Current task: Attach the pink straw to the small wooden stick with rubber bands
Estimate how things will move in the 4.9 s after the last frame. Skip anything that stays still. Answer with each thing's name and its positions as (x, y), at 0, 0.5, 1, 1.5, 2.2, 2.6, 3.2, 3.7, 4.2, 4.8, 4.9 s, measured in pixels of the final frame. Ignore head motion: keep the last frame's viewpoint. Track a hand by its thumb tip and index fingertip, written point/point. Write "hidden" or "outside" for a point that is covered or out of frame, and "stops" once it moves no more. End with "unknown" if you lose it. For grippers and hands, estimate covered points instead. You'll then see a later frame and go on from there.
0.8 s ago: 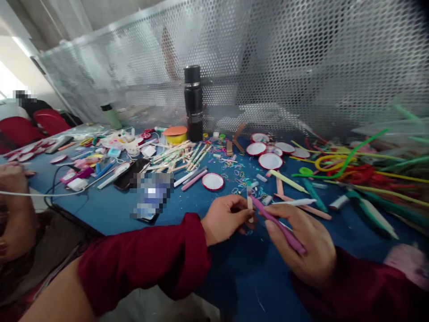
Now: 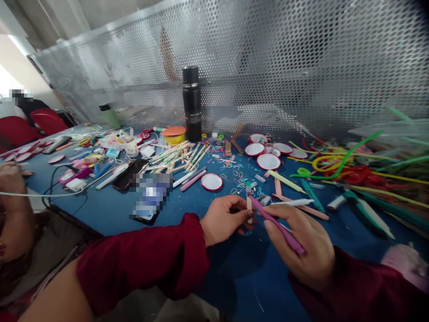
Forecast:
small wooden stick with colored stripes: (249, 203) (249, 203) (251, 200) (259, 198) (261, 200) (261, 198) (262, 198) (260, 197) (258, 195) (258, 199) (259, 200)
pink marker pen: (278, 225) (278, 224) (284, 222) (288, 219) (287, 221) (289, 221) (288, 221) (286, 219) stops
left hand: (261, 212)/(252, 213) (261, 210)/(252, 212) (263, 207)/(258, 212) (169, 222)/(165, 192) unknown
right hand: (269, 222)/(265, 210) (268, 220)/(264, 210) (259, 221)/(268, 211) (258, 214)/(273, 206) (259, 217)/(271, 209) (261, 217)/(271, 209) (258, 216)/(270, 209) stops

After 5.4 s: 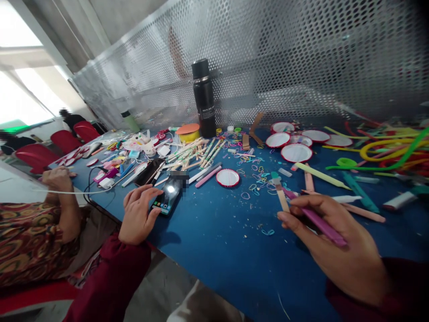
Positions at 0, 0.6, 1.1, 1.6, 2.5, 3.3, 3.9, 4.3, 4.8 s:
small wooden stick with colored stripes: (282, 196) (282, 196) (281, 196) (281, 195) (282, 196) (281, 193) (273, 182) (266, 184) (269, 193)
pink marker pen: (314, 216) (314, 216) (314, 217) (315, 218) (315, 217) (317, 216) (318, 217) (313, 206) (319, 206)
left hand: (162, 207)/(165, 191) (165, 208)/(170, 190) (156, 207)/(163, 192) (167, 184)/(171, 172) (160, 193)/(166, 178) (282, 204)/(288, 207) (275, 189)/(276, 199) (272, 197)/(273, 198) (283, 203)/(280, 201)
right hand: (282, 211)/(294, 205) (280, 211)/(293, 204) (281, 212)/(294, 205) (281, 212)/(294, 206) (282, 211)/(294, 205) (282, 211)/(296, 204) (288, 210)/(297, 201) (299, 193)/(293, 185) (300, 195)/(304, 197)

